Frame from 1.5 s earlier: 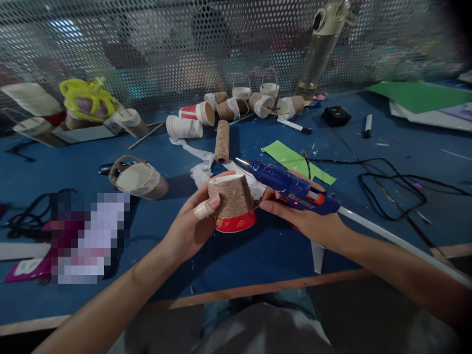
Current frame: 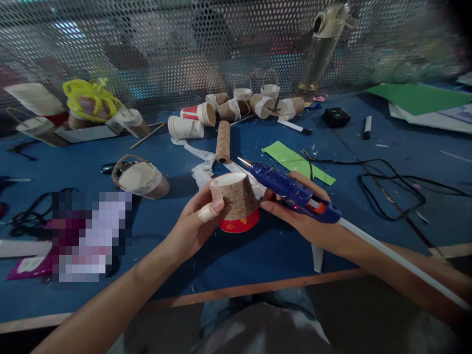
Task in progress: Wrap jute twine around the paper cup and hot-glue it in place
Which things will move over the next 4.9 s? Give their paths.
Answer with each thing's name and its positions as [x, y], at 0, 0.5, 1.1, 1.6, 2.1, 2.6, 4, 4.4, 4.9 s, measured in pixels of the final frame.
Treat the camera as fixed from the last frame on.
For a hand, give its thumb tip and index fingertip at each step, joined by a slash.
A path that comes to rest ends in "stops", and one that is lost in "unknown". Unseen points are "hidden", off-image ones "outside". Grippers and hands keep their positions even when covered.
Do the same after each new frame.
red paper cup wrapped in twine: [236, 203] [238, 204] [223, 195] [212, 187] [207, 191] [209, 189] stops
blue hot glue gun: [294, 192] [294, 194] [315, 177] [322, 216] [294, 210] [294, 223] [293, 222] [292, 223] [292, 226]
spool of jute twine: [223, 142] [223, 142] [218, 144] [186, 150] [199, 150] stops
left hand: [223, 197]/[234, 181] [226, 199]/[238, 181] [207, 188]/[225, 175] [190, 176]/[212, 171] [193, 180]/[214, 168] [198, 183]/[210, 168] [194, 177]/[207, 163] [193, 174]/[206, 168] [192, 178]/[210, 176]
right hand: [264, 207]/[273, 200] [263, 207]/[274, 198] [275, 188]/[283, 186] [276, 226]/[287, 214] [273, 216]/[290, 220] [280, 219]/[294, 219] [282, 217]/[296, 217] [281, 221]/[295, 219] [280, 223]/[297, 223]

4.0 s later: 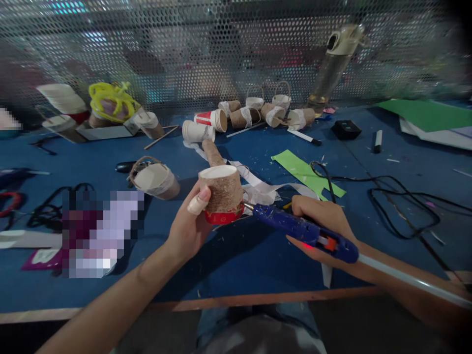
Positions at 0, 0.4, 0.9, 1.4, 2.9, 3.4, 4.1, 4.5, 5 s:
red paper cup wrapped in twine: [222, 195] [223, 195] [225, 197] [222, 194] [234, 197] [232, 199] [238, 203] [241, 204] [244, 206]
blue hot glue gun: [304, 232] [303, 233] [303, 237] [305, 219] [312, 189] [320, 185] [311, 183] [310, 184] [308, 184]
left hand: [210, 182]/[221, 168] [209, 178]/[220, 172] [208, 182]/[223, 181] [207, 174]/[217, 177] [226, 188]/[229, 176] [234, 192]/[226, 178] [233, 194]/[232, 183] [233, 197]/[235, 183] [235, 201]/[238, 183]
right hand: [291, 226]/[307, 228] [290, 230]/[306, 229] [290, 232]/[308, 234] [288, 221]/[309, 225] [275, 209]/[283, 210] [281, 203]/[287, 211] [279, 201]/[286, 208] [277, 202]/[286, 209] [277, 204]/[287, 205]

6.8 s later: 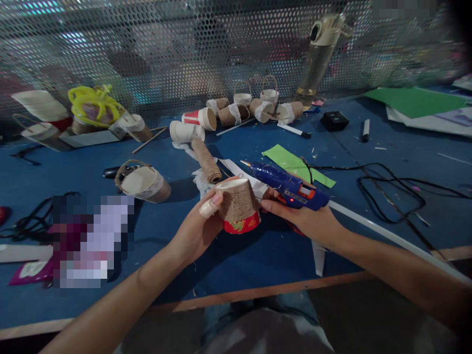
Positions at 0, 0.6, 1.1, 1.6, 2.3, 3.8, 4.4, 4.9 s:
red paper cup wrapped in twine: [238, 206] [230, 206] [220, 196] [209, 193] stops
blue hot glue gun: [286, 184] [285, 186] [296, 215] [298, 214] [296, 229] [295, 226] [294, 226] [292, 216]
left hand: [224, 191]/[240, 183] [217, 193]/[234, 181] [209, 186]/[222, 171] [193, 186]/[204, 163] [196, 190]/[210, 168] [194, 182]/[205, 179] [195, 182]/[206, 178] [188, 175]/[202, 175]
right hand: [260, 202]/[272, 199] [262, 208]/[270, 197] [264, 240]/[269, 219] [268, 222]/[280, 221] [276, 227]/[293, 227] [277, 222]/[297, 224] [276, 223]/[296, 225] [277, 217]/[299, 220]

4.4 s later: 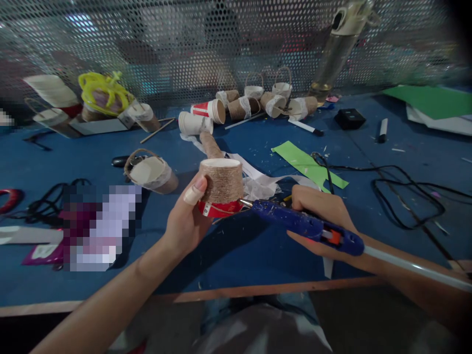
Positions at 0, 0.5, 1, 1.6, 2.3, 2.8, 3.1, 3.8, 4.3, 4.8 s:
red paper cup wrapped in twine: [221, 187] [220, 187] [241, 191] [232, 190] [234, 194] [238, 196] [239, 197] [243, 201] [246, 203] [249, 204]
blue hot glue gun: [305, 225] [304, 214] [298, 191] [309, 187] [337, 184] [322, 176] [315, 175] [310, 177] [306, 180] [304, 183]
spool of jute twine: [210, 146] [210, 146] [210, 146] [210, 146] [214, 151] [218, 153] stops
left hand: [206, 173]/[216, 171] [199, 166]/[213, 167] [223, 180]/[234, 170] [224, 181]/[227, 168] [233, 187]/[227, 173] [234, 189]/[231, 175] [235, 191]/[231, 175] [237, 197]/[236, 176] [239, 200]/[241, 178] [241, 202]/[246, 181]
right hand: [286, 220]/[309, 224] [286, 214]/[311, 219] [265, 222]/[273, 188] [273, 204]/[280, 201] [286, 197]/[297, 202] [281, 195]/[286, 203] [277, 196]/[284, 204] [276, 199]/[286, 199] [273, 202]/[286, 203] [273, 205]/[285, 203]

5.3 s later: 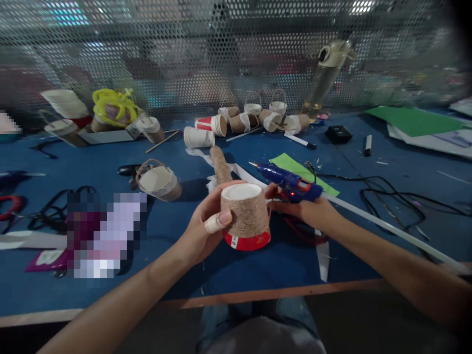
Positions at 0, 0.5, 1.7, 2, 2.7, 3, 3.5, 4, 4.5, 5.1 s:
red paper cup wrapped in twine: [246, 215] [236, 211] [229, 198] [237, 204] [228, 200] [223, 197] stops
blue hot glue gun: [289, 182] [273, 132] [328, 187] [333, 189] [308, 220] [303, 224] [300, 233] stops
spool of jute twine: [221, 165] [218, 165] [180, 192] stops
left hand: [232, 211]/[245, 188] [218, 202]/[236, 184] [211, 183]/[227, 174] [229, 192]/[237, 180] [213, 183]/[226, 172] [207, 179]/[225, 174] [212, 187]/[223, 177] [213, 187]/[218, 169] [211, 186]/[217, 170] [216, 188]/[220, 170]
right hand: [266, 207]/[271, 199] [250, 152]/[255, 151] [293, 193]/[304, 193] [288, 197]/[298, 191] [274, 226]/[291, 225] [279, 228]/[296, 229] [284, 232]/[298, 233] [286, 227]/[300, 231] [287, 228]/[303, 230] [287, 229]/[304, 232]

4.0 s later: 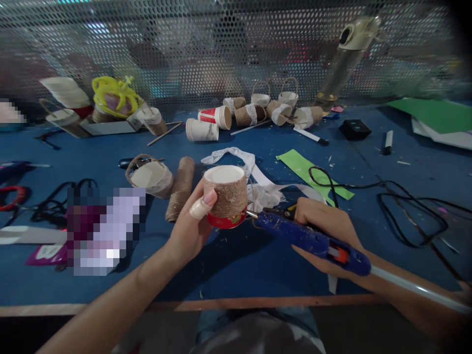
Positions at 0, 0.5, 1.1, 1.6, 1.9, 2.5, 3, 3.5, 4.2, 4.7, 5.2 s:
red paper cup wrapped in twine: [226, 197] [226, 196] [227, 197] [227, 196] [227, 196] [230, 196] [243, 200] [247, 203] [250, 203] [233, 190] [233, 193]
blue hot glue gun: [310, 240] [310, 240] [311, 243] [311, 239] [311, 237] [321, 213] [303, 196] [307, 241] [289, 255] [343, 182] [346, 185]
left hand: [214, 187]/[221, 166] [212, 186]/[219, 168] [217, 189]/[223, 167] [211, 183]/[219, 164] [213, 181]/[222, 165] [216, 178]/[226, 177] [231, 182]/[242, 185] [239, 186]/[254, 184] [245, 191]/[253, 188] [219, 176]/[228, 174] [224, 180]/[230, 181]
right hand: [293, 232]/[309, 238] [294, 232]/[313, 238] [294, 234]/[314, 240] [295, 230]/[316, 239] [294, 232]/[316, 237] [295, 212]/[305, 221] [272, 212]/[280, 192] [283, 229]/[288, 238] [283, 229]/[285, 244] [306, 196]/[311, 198] [308, 192]/[307, 188]

